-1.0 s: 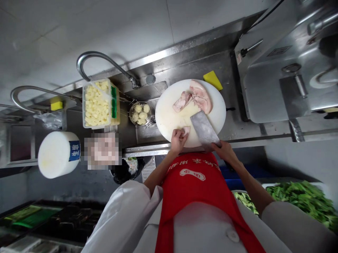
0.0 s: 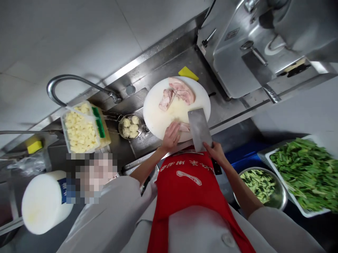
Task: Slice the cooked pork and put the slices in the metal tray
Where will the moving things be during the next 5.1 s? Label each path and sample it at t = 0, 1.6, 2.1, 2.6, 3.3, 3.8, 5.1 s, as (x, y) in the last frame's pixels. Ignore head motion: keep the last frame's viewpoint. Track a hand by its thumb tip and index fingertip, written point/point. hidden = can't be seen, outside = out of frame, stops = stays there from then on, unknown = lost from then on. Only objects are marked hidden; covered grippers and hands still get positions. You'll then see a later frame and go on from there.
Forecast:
steel cleaver: (200, 130) (195, 126) (193, 126) (191, 126) (189, 126) (187, 128) (201, 127)
small piece of cooked pork: (183, 127) (180, 128) (179, 127) (178, 128) (178, 128) (176, 128) (181, 126)
left hand: (180, 136)/(181, 126) (179, 141)/(183, 130) (176, 141)/(180, 129) (175, 142)/(180, 129) (173, 141)/(180, 129) (172, 141)/(179, 129) (176, 130)/(179, 123)
right hand: (202, 143)/(205, 148) (196, 140)/(198, 144) (193, 140)/(196, 143) unknown

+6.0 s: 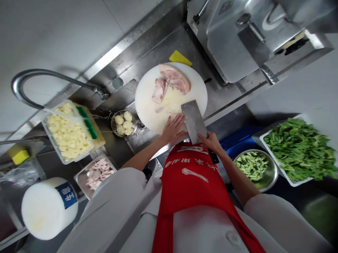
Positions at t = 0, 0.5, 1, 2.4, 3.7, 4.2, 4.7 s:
steel cleaver: (194, 122) hidden hidden (188, 126) hidden (193, 118) (195, 128)
small piece of cooked pork: (181, 119) (180, 118) (177, 120) (173, 120) (174, 119) (178, 124) (178, 122)
left hand: (186, 132)/(186, 118) (180, 132)/(181, 118) (178, 132)/(180, 119) (171, 133)/(176, 120) (167, 127)/(167, 113) (180, 134)/(183, 122) (179, 133)/(181, 121)

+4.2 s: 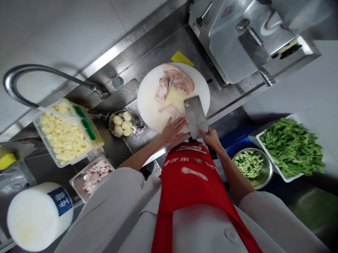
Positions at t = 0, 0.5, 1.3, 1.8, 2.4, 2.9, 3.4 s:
steel cleaver: (196, 117) (198, 127) (191, 121) (191, 124) (187, 115) (185, 112) (188, 128)
small piece of cooked pork: (183, 123) (183, 121) (180, 120) (178, 121) (177, 121) (176, 121) (174, 119)
left hand: (184, 133)/(187, 121) (183, 133)/(186, 120) (180, 133)/(182, 119) (178, 134)/(181, 120) (177, 135)/(181, 120) (175, 130)/(180, 121) (176, 133)/(179, 120)
right hand: (199, 131)/(202, 135) (203, 139)/(207, 143) (196, 133)/(199, 137) (194, 135)/(197, 139) (189, 128)/(191, 132) (185, 126)/(188, 129) (190, 145)/(192, 147)

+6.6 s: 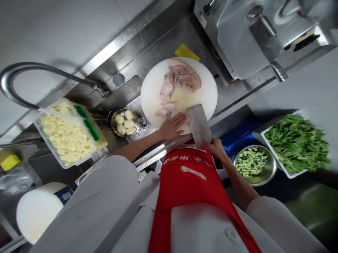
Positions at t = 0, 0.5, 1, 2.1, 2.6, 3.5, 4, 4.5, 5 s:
steel cleaver: (199, 126) (198, 123) (196, 126) hidden (204, 124) (199, 120) (199, 124) (193, 109) (206, 120)
left hand: (185, 130)/(189, 117) (185, 131)/(189, 117) (185, 130)/(188, 116) (192, 131)/(195, 118) (193, 133)/(196, 117) (191, 131)/(193, 116) (191, 131)/(192, 115) (189, 129)/(190, 114) (185, 129)/(188, 116)

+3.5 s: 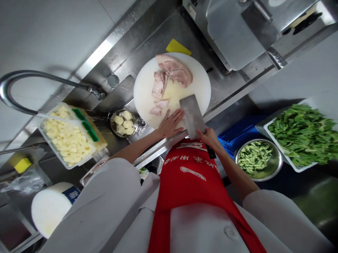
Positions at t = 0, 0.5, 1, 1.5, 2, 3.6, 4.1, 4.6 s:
steel cleaver: (193, 117) (193, 120) (186, 106) (199, 116) (207, 110) (109, 171) (123, 154) (174, 119)
thin pork slices: (160, 108) (160, 108) (160, 108) (160, 108) (164, 108) (97, 176) (104, 188) hidden
left hand: (184, 128)/(185, 113) (184, 128)/(184, 112) (182, 127)/(182, 111) (178, 126)/(180, 113) (166, 115)/(165, 105) (93, 176)/(87, 172) (105, 183)/(97, 187) (91, 189)/(86, 190)
right hand: (197, 132)/(201, 136) (196, 134)/(200, 138) (188, 122)/(191, 125) (203, 128)/(209, 131) (209, 123)/(214, 126) (123, 173)/(128, 169) (136, 159)/(142, 155) (189, 134)/(194, 131)

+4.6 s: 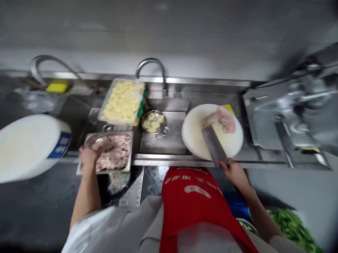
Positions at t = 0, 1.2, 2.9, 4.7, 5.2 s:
steel cleaver: (214, 145) (246, 148) (246, 150) (223, 140) (219, 132)
thick chunk of cooked pork: (211, 119) (212, 120) (204, 141) (211, 137) (209, 138)
left hand: (104, 145)/(98, 143) (223, 120)/(222, 117) (211, 146)/(203, 136) (133, 137)/(131, 136) (215, 137)/(215, 135)
right hand: (222, 163)/(224, 164) (259, 162)/(259, 164) (258, 163)/(259, 166) (233, 154)/(231, 154) (229, 149)/(226, 147)

